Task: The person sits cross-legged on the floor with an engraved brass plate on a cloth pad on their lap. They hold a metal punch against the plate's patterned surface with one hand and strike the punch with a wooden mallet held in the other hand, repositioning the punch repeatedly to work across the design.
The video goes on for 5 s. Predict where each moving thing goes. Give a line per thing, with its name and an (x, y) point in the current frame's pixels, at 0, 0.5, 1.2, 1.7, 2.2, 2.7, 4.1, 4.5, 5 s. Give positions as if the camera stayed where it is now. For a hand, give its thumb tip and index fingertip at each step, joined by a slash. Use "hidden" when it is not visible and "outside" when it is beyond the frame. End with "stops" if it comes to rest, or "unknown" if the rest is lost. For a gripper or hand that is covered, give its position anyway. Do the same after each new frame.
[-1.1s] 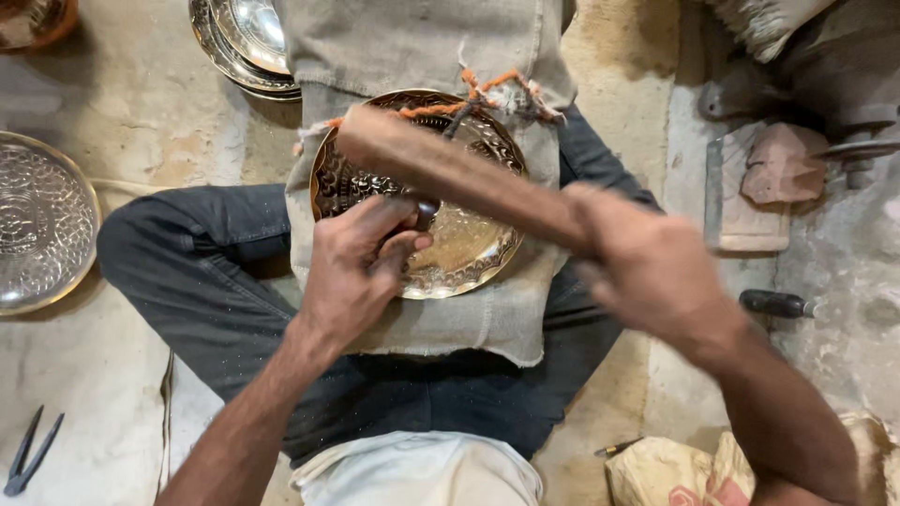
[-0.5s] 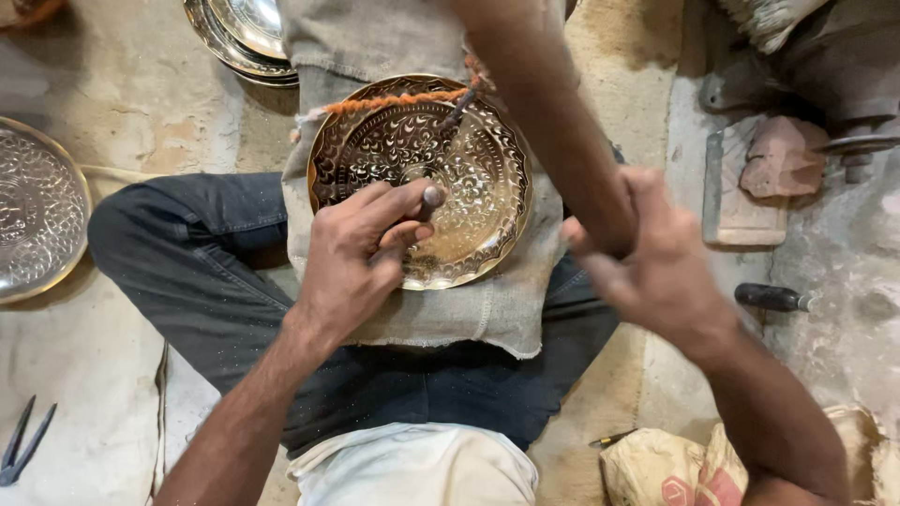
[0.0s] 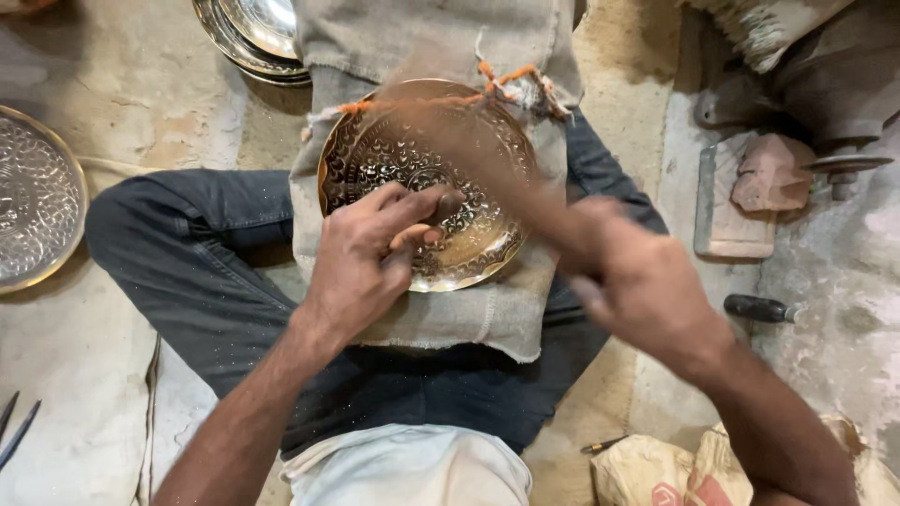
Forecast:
wooden mallet stick: (499, 171) (586, 97) (503, 166) (503, 181) (508, 156) (502, 108) (549, 146) (518, 156) (543, 170)
metal punch: (443, 209) (414, 200) (418, 199) (417, 206) (399, 195) (421, 193) (425, 197) (414, 188) (460, 187)
left hand: (403, 238)/(442, 198) (408, 216)/(417, 174) (409, 214)/(415, 185) (406, 219)/(420, 190) (410, 222)/(413, 186) (419, 211)/(422, 176) (416, 214)/(426, 179) (413, 209)/(436, 179) (449, 213)/(465, 180)
right hand: (579, 280)/(588, 216) (585, 198)/(614, 151) (606, 223)/(598, 172) (613, 237)/(602, 170) (589, 232)/(599, 167) (590, 209)/(570, 135) (591, 218)/(576, 157) (583, 246)/(593, 179) (575, 227)/(597, 169)

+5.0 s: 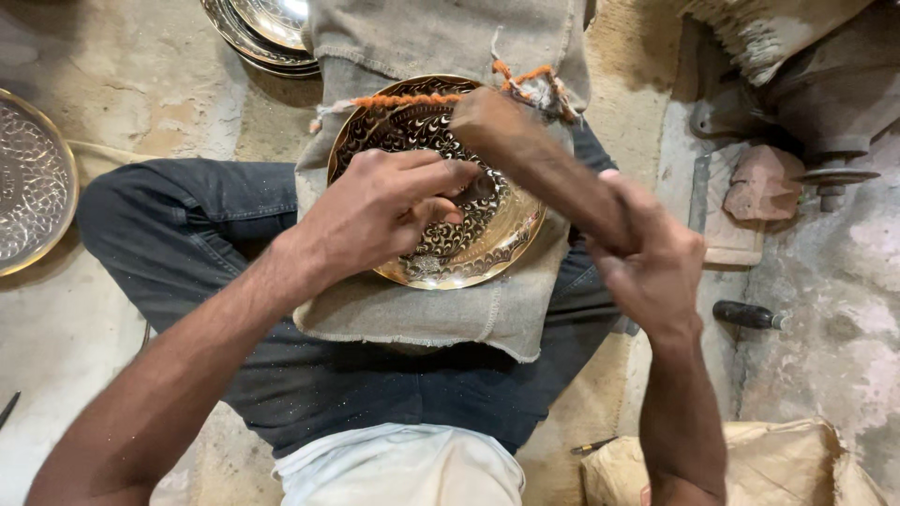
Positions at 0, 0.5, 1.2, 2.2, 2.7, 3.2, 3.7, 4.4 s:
wooden mallet stick: (551, 171) (553, 164) (633, 215) (614, 214) (523, 237) (590, 223) (561, 223) (588, 210)
metal punch: (470, 186) (473, 186) (477, 188) (442, 191) (434, 216) (440, 210) (441, 213) (432, 214)
left hand: (458, 211)/(476, 178) (462, 205)/(483, 175) (451, 199)/(480, 177) (439, 226)/(454, 182) (430, 239)/(440, 191) (409, 238)/(439, 190) (404, 239)/(444, 196) (423, 233)/(431, 199)
right hand: (580, 229)/(607, 172) (598, 230)/(609, 182) (583, 235)/(625, 171) (586, 296)/(622, 240) (571, 327)/(567, 279) (610, 310)/(606, 253) (596, 310)/(588, 265) (579, 273)/(594, 222)

